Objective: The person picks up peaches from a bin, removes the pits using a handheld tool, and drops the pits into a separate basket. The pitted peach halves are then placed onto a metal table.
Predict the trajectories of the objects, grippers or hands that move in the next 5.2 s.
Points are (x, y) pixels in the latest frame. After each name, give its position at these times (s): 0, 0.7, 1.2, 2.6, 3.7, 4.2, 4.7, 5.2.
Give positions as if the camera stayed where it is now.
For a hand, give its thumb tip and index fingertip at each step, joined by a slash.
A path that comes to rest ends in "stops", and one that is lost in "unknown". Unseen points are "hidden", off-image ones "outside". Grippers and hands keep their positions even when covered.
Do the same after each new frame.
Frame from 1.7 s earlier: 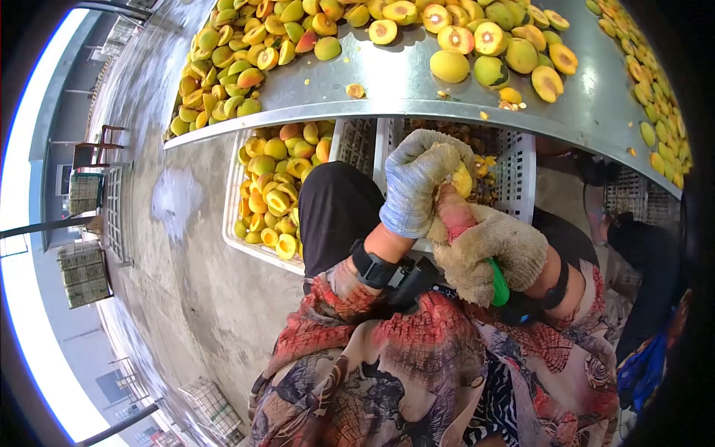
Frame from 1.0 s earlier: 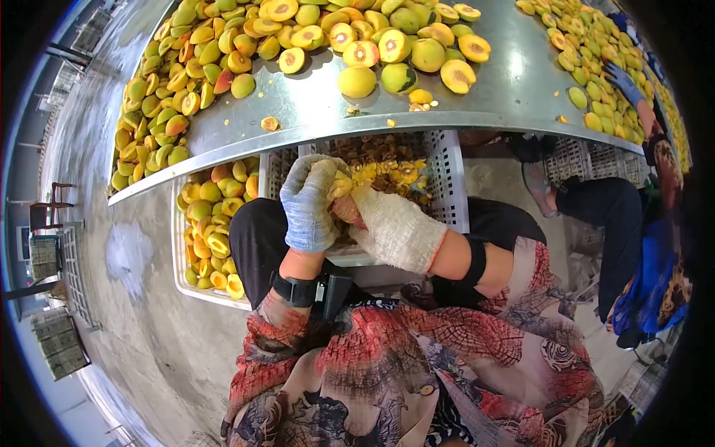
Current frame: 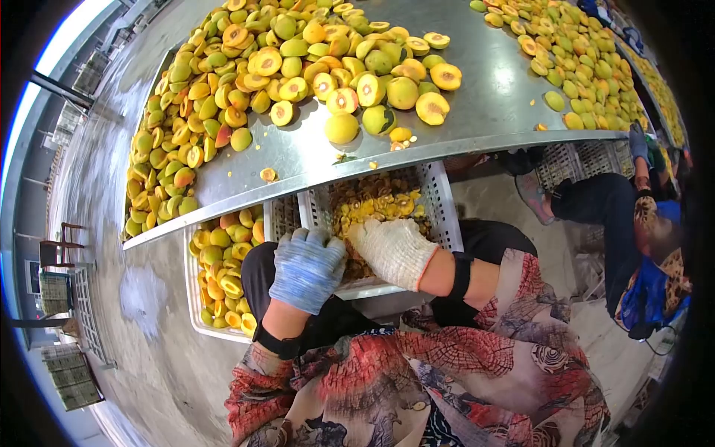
pitting tool with green handle: hidden hidden (354, 229) (339, 193) (332, 226) (334, 245) (349, 265) (342, 265)
large yellow peach half: (342, 129) (342, 129) (342, 129) (320, 190) (324, 213) (330, 217) (329, 228) (337, 231)
left hand: (337, 258)/(333, 247) (336, 247)/(333, 236) (223, 276)/(211, 274) (290, 170)/(318, 156) (304, 202)/(322, 185) (332, 215)/(329, 198) (335, 220)/(333, 209) (333, 226)/(338, 214)
right hand: (363, 249)/(366, 242) (360, 238)/(363, 230) (367, 230)/(369, 223) (347, 222)/(356, 197) (341, 245)/(340, 227) (337, 277)/(341, 258) (347, 290)/(346, 269) (343, 290)/(341, 265)

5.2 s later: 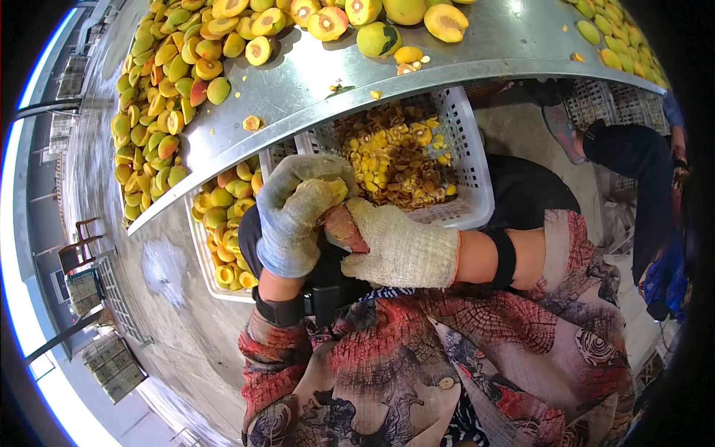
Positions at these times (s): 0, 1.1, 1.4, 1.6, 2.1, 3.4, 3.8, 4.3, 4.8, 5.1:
pitting tool with green handle: (344, 229) (323, 212) (343, 187) (355, 179) (359, 175) (334, 132) (328, 148) (327, 166) (331, 188) (327, 196)
large yellow peach half: (328, 192) (285, 183) (214, 225) hidden hidden hidden hidden hidden hidden hidden
yellow-green peach half: (259, 50) (259, 50) (259, 50) (259, 50) (262, 51) (301, 123) (310, 132) (313, 145) (319, 159) (325, 156)
left hand: (320, 190)/(327, 170) (246, 170)/(275, 150) (209, 212)/(202, 200) (187, 212)/(184, 199) (259, 42)/(255, 37) (241, 103)/(287, 90) (253, 113)/(295, 97) (266, 126)/(303, 117) (290, 134)/(315, 136) (306, 137)/(320, 137)
right hand: (348, 262)/(343, 230) (328, 222)/(327, 203) (365, 181)/(372, 176) (375, 173)/(382, 168) (369, 174)/(384, 164) (344, 159)/(355, 133) (345, 168)/(345, 145) (337, 192)/(332, 167) (341, 218)/(336, 189) (340, 224)/(337, 195)

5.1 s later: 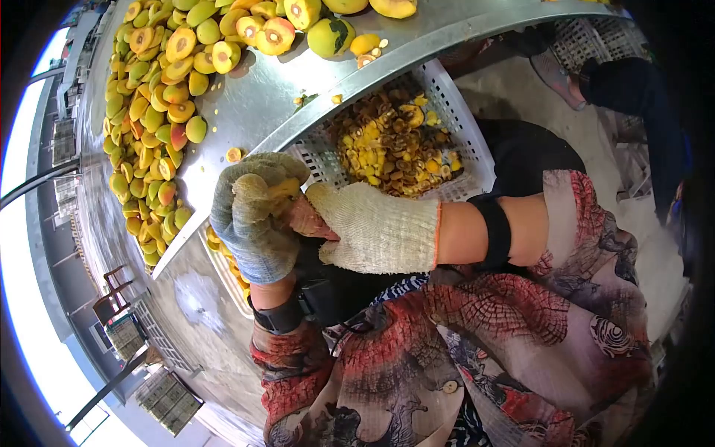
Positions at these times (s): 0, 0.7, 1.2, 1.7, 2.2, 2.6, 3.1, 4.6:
pitting tool with green handle: (308, 219) (308, 230) (342, 211) (322, 201) (282, 182) (290, 187) (301, 191) (314, 214)
yellow-green peach half: (284, 191) (254, 209) hidden hidden hidden hidden hidden hidden
green-skinned peach half: (197, 129) (197, 129) (197, 129) (204, 140) (218, 162) (269, 189) (279, 197) (285, 187)
left hand: (253, 183)/(276, 172) (208, 192)/(240, 176) (186, 196)/(166, 182) (209, 122)/(194, 115) (183, 156)/(200, 139) (220, 170)/(256, 151) (243, 174)/(266, 155) (259, 190)/(280, 165)
right hand: (327, 243)/(318, 215) (341, 227)/(328, 209) (358, 203)/(362, 192) (341, 193)/(342, 185) (294, 213)/(305, 183) (320, 200)/(318, 175) (318, 205)/(322, 179) (329, 263)/(315, 235)

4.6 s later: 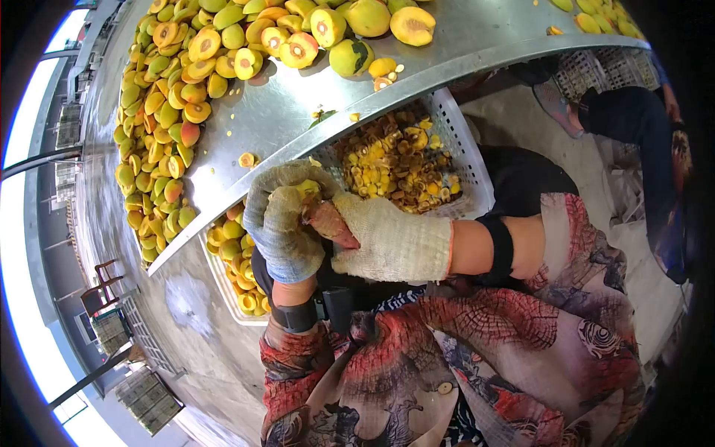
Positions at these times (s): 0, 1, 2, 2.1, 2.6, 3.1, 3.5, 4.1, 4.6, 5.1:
pitting tool with green handle: (327, 221) (332, 239) (338, 217) (340, 209) (352, 203) (327, 136) (305, 161) (321, 204) (329, 223) (333, 230)
yellow peach half: (248, 63) (248, 63) (248, 63) (248, 63) (249, 63) (246, 94) (278, 162) (301, 197) (307, 196) (321, 195)
left hand: (285, 192)/(303, 172) (316, 197)/(329, 189) (227, 228)/(217, 217) (209, 225)/(200, 215) (243, 63)/(238, 45) (243, 87)/(243, 74) (218, 161)/(262, 121) (249, 195)/(280, 158) (296, 202)/(292, 170) (305, 191)/(316, 175)
right hand: (338, 267)/(327, 241) (342, 274)/(340, 245) (360, 215)/(363, 202) (364, 209)/(364, 196) (375, 198)/(373, 190) (327, 179)/(322, 143) (330, 189)/(314, 159) (328, 225)/(331, 208) (346, 253)/(346, 234) (344, 264)/(336, 234)

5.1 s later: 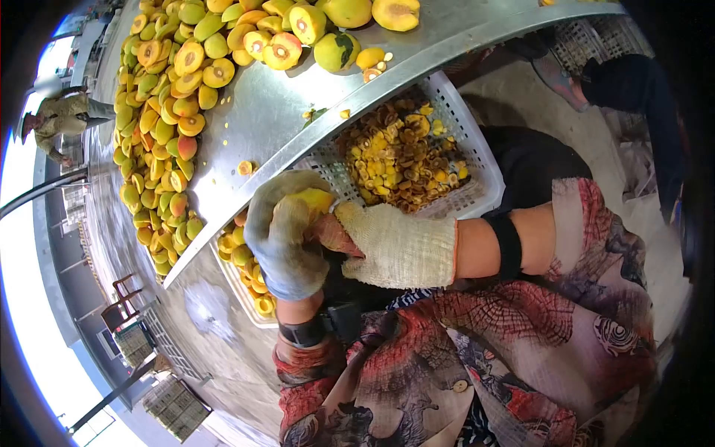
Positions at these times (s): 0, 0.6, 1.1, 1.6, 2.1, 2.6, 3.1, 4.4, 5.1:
pitting tool with green handle: (333, 235) (344, 244) (372, 278) (318, 223) (341, 200) (371, 189) hidden (387, 137) (366, 152)
yellow peach half: (314, 202) (297, 212) (301, 214) (283, 214) hidden hidden hidden hidden hidden
yellow-green peach half: (307, 23) (307, 23) (307, 23) (307, 23) (307, 23) (307, 23) hidden (364, 185) (337, 149)
left hand: (295, 201)/(306, 182) (318, 210)/(321, 192) (323, 216)/(330, 197) (259, 207)/(278, 182) (218, 240)/(213, 231) (275, 46)/(259, 14) (313, 53)/(311, 22) (369, 193)/(365, 148) (289, 138)/(324, 108)
right hand: (347, 268)/(337, 238) (352, 273)/(346, 249) (343, 300)/(349, 279) (336, 238)/(316, 222) (352, 190)/(365, 178) (379, 183)/(391, 171) (379, 196)/(387, 184) (418, 145)/(411, 130) (395, 170)/(393, 145)

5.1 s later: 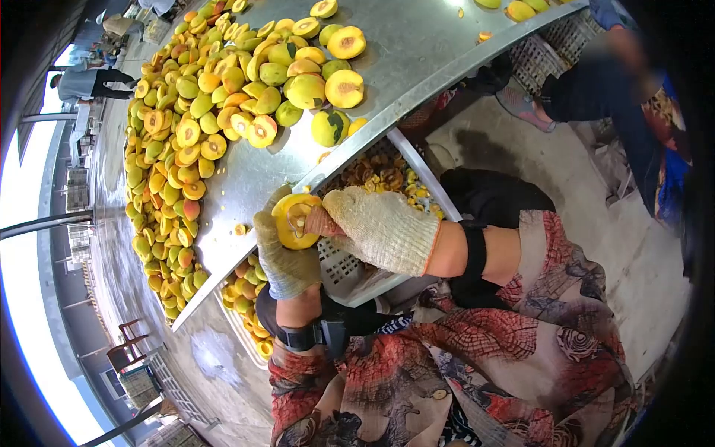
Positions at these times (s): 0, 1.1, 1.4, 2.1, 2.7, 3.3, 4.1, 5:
pitting tool with green handle: (315, 221) (329, 254) (329, 262) (326, 250) (325, 254) (342, 269) (323, 239) (350, 243)
yellow-green peach half: (296, 220) (314, 243) (315, 244) (315, 225) (313, 227) (310, 229) (247, 270) hidden
left hand: (258, 218)/(285, 190) (282, 228)/(307, 213) (296, 229)/(311, 219) (297, 212)/(308, 204) (315, 207)/(322, 207) (291, 214)/(313, 208) (220, 262)/(227, 251) (320, 139)/(301, 134)
right hand: (337, 232)/(334, 213) (328, 260)/(335, 249) (333, 282)/(326, 263) (334, 277)/(317, 253) (335, 292)/(327, 270) (330, 298)/(337, 288) (340, 235)/(344, 221) (366, 253)/(363, 249)

